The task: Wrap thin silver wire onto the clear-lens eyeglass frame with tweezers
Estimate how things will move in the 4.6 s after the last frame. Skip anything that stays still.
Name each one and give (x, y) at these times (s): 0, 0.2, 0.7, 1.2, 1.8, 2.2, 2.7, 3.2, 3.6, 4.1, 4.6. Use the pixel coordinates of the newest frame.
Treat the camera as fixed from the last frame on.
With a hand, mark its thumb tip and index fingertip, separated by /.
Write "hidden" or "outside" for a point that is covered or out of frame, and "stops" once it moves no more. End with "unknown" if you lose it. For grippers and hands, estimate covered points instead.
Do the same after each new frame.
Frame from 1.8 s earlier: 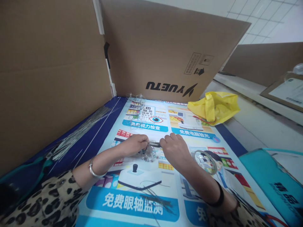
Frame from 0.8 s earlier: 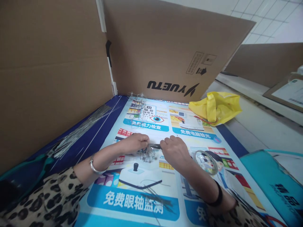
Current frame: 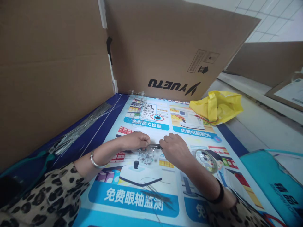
silver wire frame with clear pieces: (147, 156) (147, 156) (147, 156) (148, 156) (149, 153) (149, 154) (148, 156) (152, 148) stops
left hand: (148, 146)/(147, 149) (148, 145)/(147, 149) (148, 146)/(146, 150) (147, 145)/(146, 150) (149, 143)/(148, 147) (148, 145)/(148, 149) (148, 147)/(147, 151) (147, 141)/(149, 144) (148, 142)/(149, 145) (150, 141)/(150, 143) (154, 141)/(151, 142)
right hand: (164, 145)/(164, 147) (165, 145)/(165, 148) (165, 146)/(164, 148) (166, 147)/(164, 150) (158, 149)/(163, 152) (162, 148)/(163, 148) (165, 146)/(164, 148) (159, 147)/(163, 151) stops

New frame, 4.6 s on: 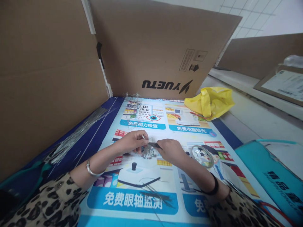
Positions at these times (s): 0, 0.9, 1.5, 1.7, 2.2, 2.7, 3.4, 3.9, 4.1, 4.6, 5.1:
small pliers with yellow handles: (156, 145) (156, 144) (155, 144) (155, 144) (157, 142) (160, 143) (167, 149) (166, 151) (165, 152) (164, 151) (163, 150)
silver wire frame with clear pieces: (148, 151) (147, 151) (149, 152) (149, 152) (150, 152) (152, 152) (156, 154) (158, 154) (157, 155) stops
left hand: (149, 142)/(147, 142) (148, 143)/(149, 145) (146, 140)/(145, 143) (146, 141)/(147, 144) (146, 140)/(146, 143) (147, 141)/(147, 144) (152, 150)/(151, 149) (154, 152)/(151, 151) (156, 153)/(154, 150) (156, 152)/(157, 151) (155, 151)/(153, 154)
right hand: (157, 147)/(160, 149) (160, 147)/(161, 148) (163, 145)/(162, 146) (165, 144)/(163, 146) (166, 142)/(166, 145) (168, 143)/(167, 146) (169, 150)/(174, 154) (170, 152)/(172, 155) (170, 152)/(171, 155) stops

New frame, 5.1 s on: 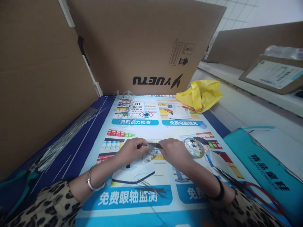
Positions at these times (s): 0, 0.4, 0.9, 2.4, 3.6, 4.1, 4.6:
left hand: (148, 147)/(147, 150) (146, 146)/(146, 149) (148, 145)/(148, 147) (146, 141)/(146, 144) (150, 148)/(148, 148) stops
right hand: (162, 147)/(163, 149) (159, 148)/(162, 150) (157, 148)/(160, 151) (154, 151)/(159, 157) (156, 153)/(160, 159) (153, 153)/(161, 160) (158, 150)/(160, 152)

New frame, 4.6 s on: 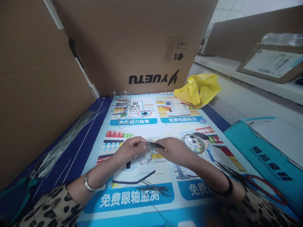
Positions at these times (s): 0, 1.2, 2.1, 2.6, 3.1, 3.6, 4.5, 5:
small pliers with yellow handles: (157, 146) (156, 147) (155, 148) (153, 144) (150, 141) (150, 140) (150, 141) (150, 143)
silver wire frame with clear pieces: (145, 154) (146, 153) (143, 153) (143, 152) (141, 149) stops
left hand: (148, 147)/(147, 147) (147, 147)/(148, 147) (145, 140)/(145, 144) (143, 139)/(143, 141) (139, 136)/(141, 139) (138, 136)/(140, 139) (139, 137)/(139, 142) (138, 138)/(140, 142)
right hand: (157, 149)/(159, 150) (154, 149)/(159, 155) (153, 150)/(158, 155) (160, 146)/(159, 147) (158, 142)/(157, 143) (159, 140)/(157, 142) (159, 142)/(157, 144) (156, 145)/(156, 146)

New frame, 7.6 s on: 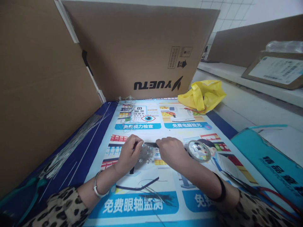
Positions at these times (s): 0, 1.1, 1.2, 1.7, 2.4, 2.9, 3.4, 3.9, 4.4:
small pliers with yellow handles: (153, 145) (154, 146) (153, 146) (153, 147) (151, 191) (150, 194) (153, 184) (162, 153) (157, 151)
silver wire frame with clear pieces: (146, 153) (145, 155) (145, 155) (146, 156) (146, 147) (149, 151) (149, 151) (149, 151) hidden
left hand: (142, 142)/(141, 146) (141, 141)/(141, 145) (141, 141)/(141, 145) (143, 142)/(143, 146) (139, 133)/(141, 139) (139, 135)/(140, 141) (138, 140)/(137, 143) (149, 163)/(154, 163) (149, 159)/(150, 158)
right hand: (163, 147)/(160, 148) (161, 148)/(160, 149) (161, 149)/(160, 149) (162, 149)/(160, 150) (154, 209)/(160, 194) (156, 200)/(159, 197) (157, 187)/(159, 188) (157, 166)/(157, 162) (155, 163)/(155, 164)

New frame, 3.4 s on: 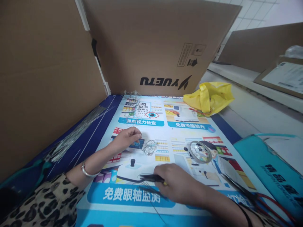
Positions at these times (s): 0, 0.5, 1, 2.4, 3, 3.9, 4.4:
small pliers with yellow handles: (153, 178) (165, 149) (160, 147) (168, 136) (165, 136) (162, 139) (159, 143)
short thin silver wire: hidden (155, 156) (154, 151) (155, 145) (154, 144) (153, 144) (147, 140)
left hand: (142, 135)/(140, 138) (151, 157)/(156, 158) (151, 154)/(153, 153) (151, 144)/(152, 147) (152, 143)/(150, 146) (153, 140)/(153, 142) (147, 131)/(146, 136)
right hand: (157, 181)/(158, 183) (159, 162)/(159, 158) (158, 158)/(157, 159) (158, 145)/(159, 144) (156, 146)/(158, 146) (155, 146)/(156, 148) (166, 141)/(162, 139)

